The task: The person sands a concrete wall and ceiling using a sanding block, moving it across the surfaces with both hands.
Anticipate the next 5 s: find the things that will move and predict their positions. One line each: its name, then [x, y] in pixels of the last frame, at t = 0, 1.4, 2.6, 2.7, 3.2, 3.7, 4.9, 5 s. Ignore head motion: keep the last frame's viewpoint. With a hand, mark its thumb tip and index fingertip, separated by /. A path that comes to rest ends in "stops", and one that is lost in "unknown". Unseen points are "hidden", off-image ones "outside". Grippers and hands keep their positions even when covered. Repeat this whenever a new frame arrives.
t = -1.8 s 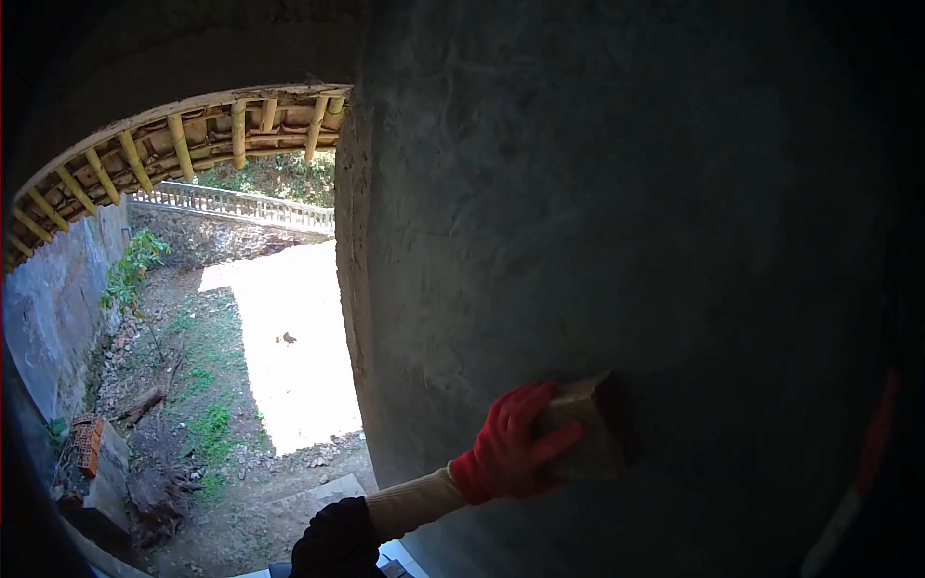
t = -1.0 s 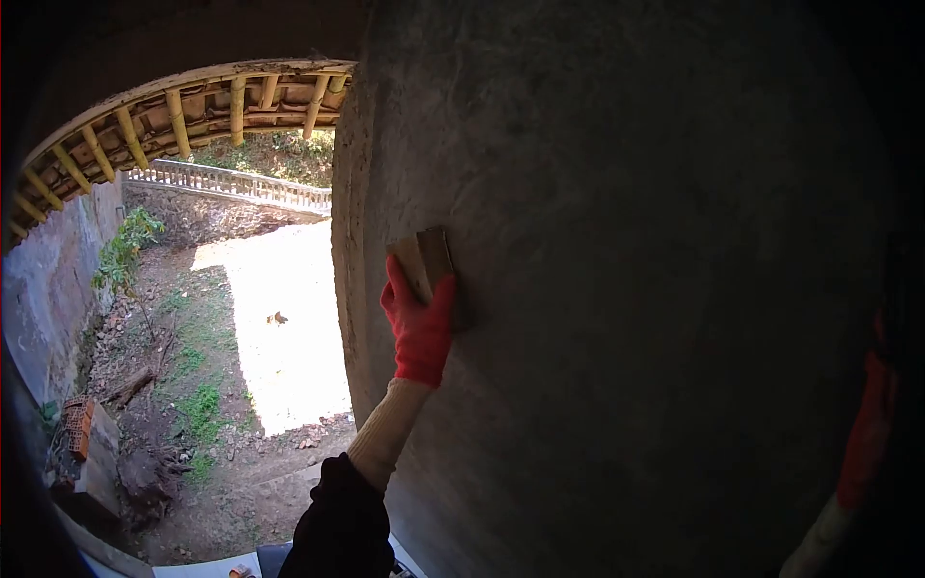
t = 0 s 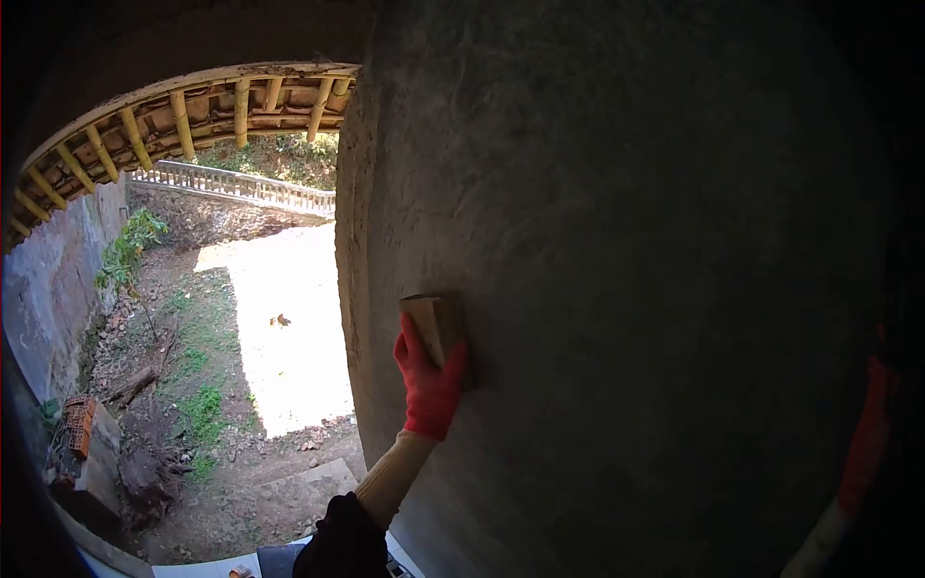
sanding block: [435, 334] [593, 402] [570, 377] [498, 319] [508, 350] [556, 406] [417, 238] [406, 238]
left hand: [478, 356]/[418, 319] [581, 423]/[530, 358] [572, 410]/[534, 338] [520, 349]/[452, 289] [522, 381]/[462, 324] [553, 431]/[514, 373] [444, 245]/[384, 227] [433, 240]/[377, 230]
right hand: [874, 372]/[879, 355] [881, 350]/[876, 330] unknown

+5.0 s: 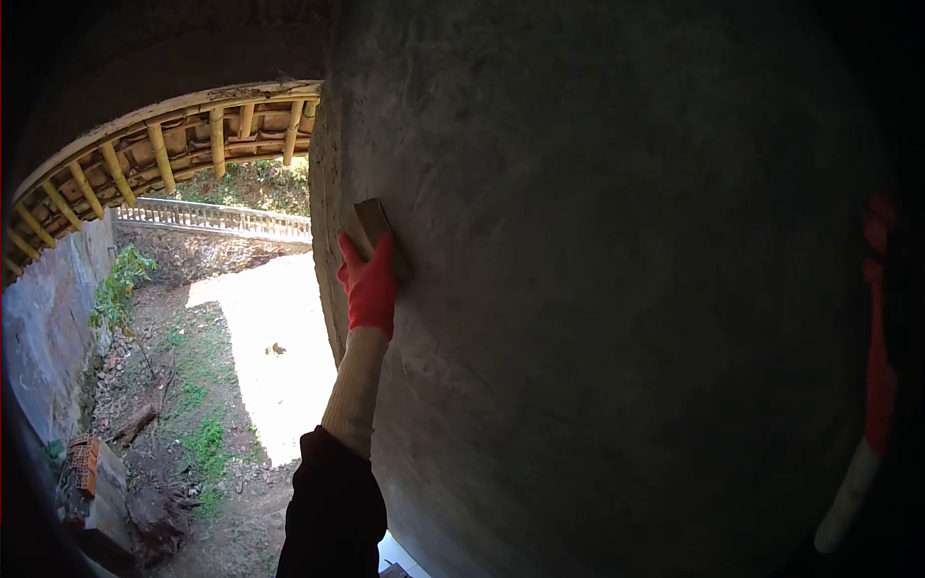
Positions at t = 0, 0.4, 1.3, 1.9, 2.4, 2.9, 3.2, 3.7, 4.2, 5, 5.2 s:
sanding block: [373, 237] [398, 227] [533, 253] [399, 131] [392, 117] [384, 101] [427, 63] [440, 52] [418, 96] [532, 281] [482, 278]
left hand: [398, 234]/[345, 234] [425, 237]/[362, 214] [546, 306]/[502, 208] [430, 129]/[371, 110] [422, 106]/[364, 100] [410, 76]/[361, 72] [444, 57]/[380, 48] [467, 50]/[399, 26] [446, 86]/[381, 72] [556, 327]/[485, 243] [524, 309]/[441, 249]
right hand: [871, 245]/[869, 226] [884, 260]/[872, 217] [862, 244]/[859, 231] [857, 252]/[851, 230] [856, 253]/[849, 223] [860, 262]/[856, 224] [854, 264]/[852, 221] [855, 270]/[850, 232] stops

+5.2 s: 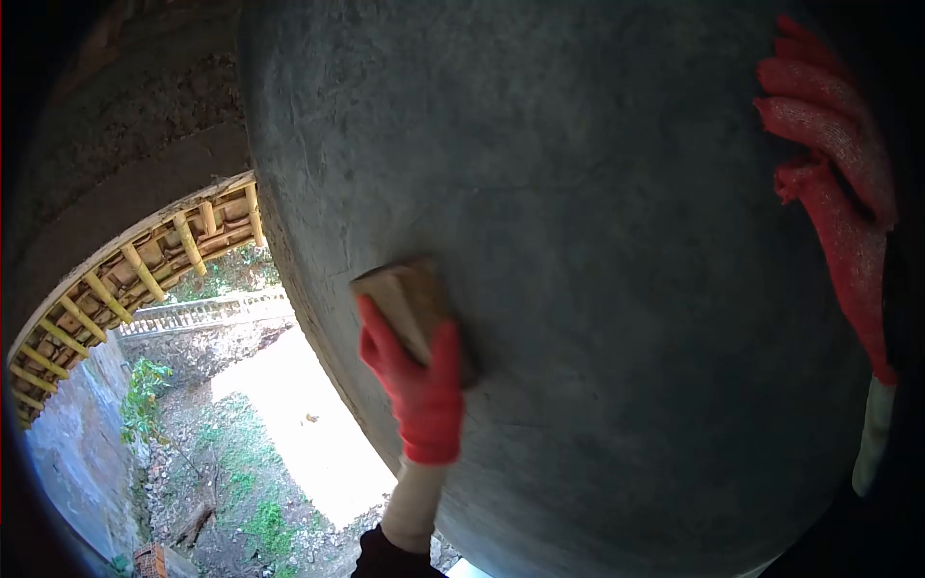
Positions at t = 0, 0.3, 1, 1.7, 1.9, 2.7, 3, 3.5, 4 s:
sanding block: [413, 318] [456, 339] [435, 369] [547, 407] [419, 357] [602, 397] [397, 282] [402, 239] [405, 200]
left hand: [464, 334]/[370, 304] [499, 374]/[406, 326] [467, 381]/[388, 351] [543, 429]/[466, 380] [456, 367]/[375, 340] [583, 429]/[532, 364] [444, 291]/[350, 259] [459, 251]/[351, 205] [467, 217]/[350, 164]
right hand: [811, 156]/[780, 118] [811, 162]/[779, 123] [778, 242]/[748, 182] [715, 326]/[699, 268] [719, 326]/[710, 269] [720, 325]/[713, 268] [723, 323]/[711, 267] [723, 315]/[712, 269] [733, 298]/[718, 246]

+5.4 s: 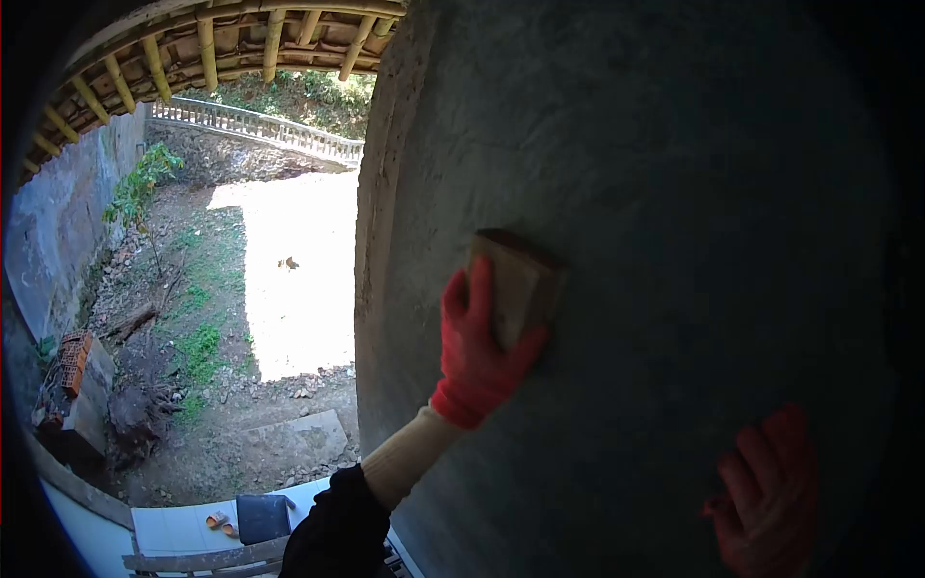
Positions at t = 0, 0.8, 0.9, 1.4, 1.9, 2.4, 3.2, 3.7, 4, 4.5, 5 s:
sanding block: [515, 288] [476, 275] [511, 315] [492, 276] [685, 379] [804, 517] [723, 549] [689, 573] hidden hidden hidden
left hand: [538, 328]/[477, 258] [507, 311]/[440, 248] [525, 352]/[474, 272] [503, 304]/[440, 235] [662, 464]/[669, 343] [684, 542]/[737, 456] [670, 494]/[707, 463] [670, 501]/[699, 482] [669, 504]/[698, 488] [664, 502]/[691, 487] [675, 518]/[700, 500]
right hand: [714, 502]/[726, 460] [737, 505]/[745, 468] [737, 502]/[746, 464] [770, 474]/[782, 423] [638, 472]/[705, 432] unknown

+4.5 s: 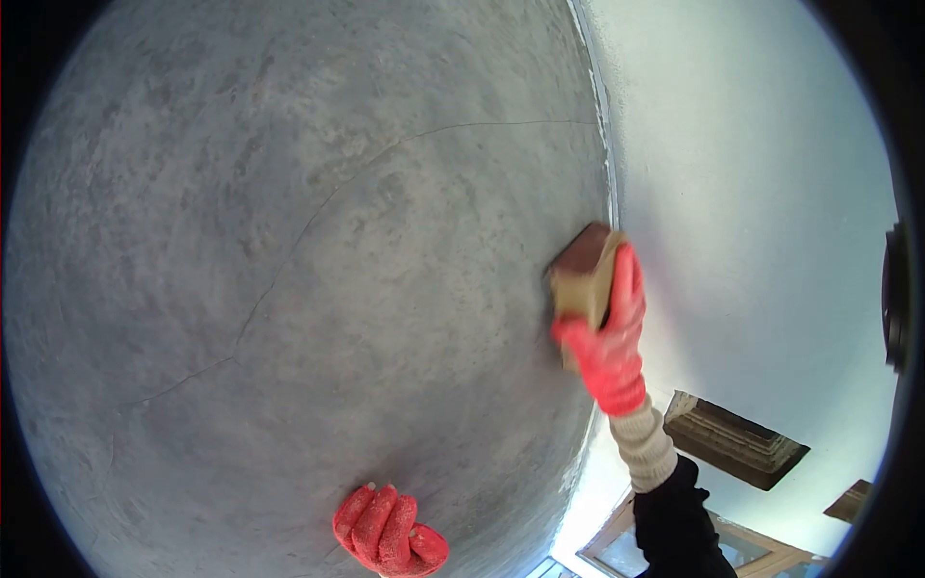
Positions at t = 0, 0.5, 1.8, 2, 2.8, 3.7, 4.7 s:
sanding block: [585, 286] [574, 273] [531, 297] [490, 412] [533, 94] [427, 77] [200, 183]
left hand: [405, 522]/[396, 494] [418, 527]/[410, 493] [412, 521]/[406, 497] [415, 517]/[411, 495] [401, 519]/[397, 494] [180, 454]/[120, 394] [191, 439]/[93, 391]
right hand: [542, 344]/[580, 291] [531, 341]/[583, 270] [514, 365]/[532, 293] [519, 418]/[488, 407] [488, 134]/[541, 45] [431, 138]/[461, 19] [242, 218]/[203, 49]

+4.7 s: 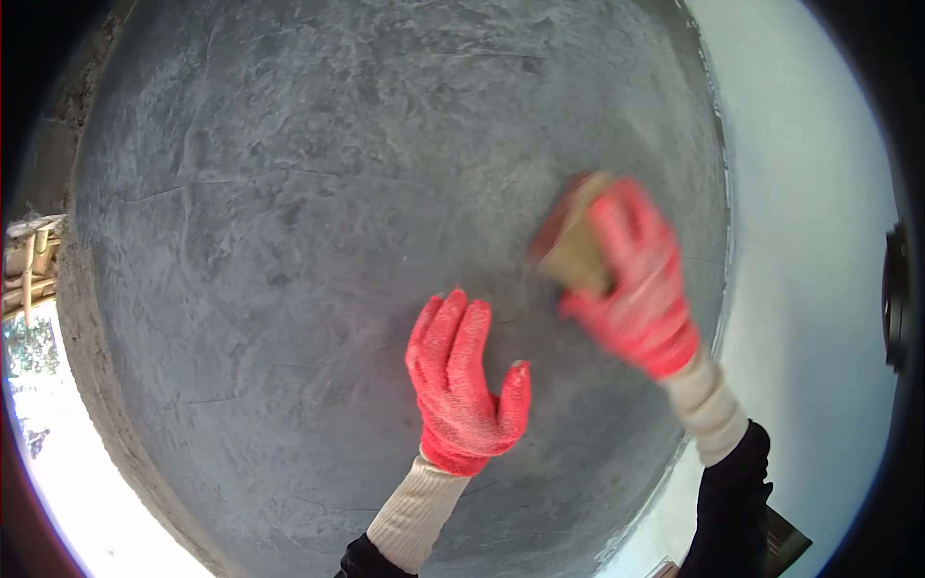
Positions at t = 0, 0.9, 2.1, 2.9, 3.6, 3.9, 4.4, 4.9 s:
sanding block: [581, 238] [608, 181] [236, 115] [568, 43] [389, 219] [557, 88] [567, 148] [586, 203]
left hand: [503, 359]/[476, 299] [457, 313]/[438, 252] [476, 312]/[459, 249] [473, 316]/[444, 249] [422, 357]/[347, 288] [325, 316]/[247, 245] [354, 306]/[309, 224] [329, 332]/[304, 227]
right hand: [586, 264]/[615, 185] [605, 221]/[631, 150] [268, 116]/[270, 45] [542, 31]/outside [425, 231]/[403, 137] [537, 119]/[572, 56] [545, 204]/[581, 124] [568, 251]/[602, 173]

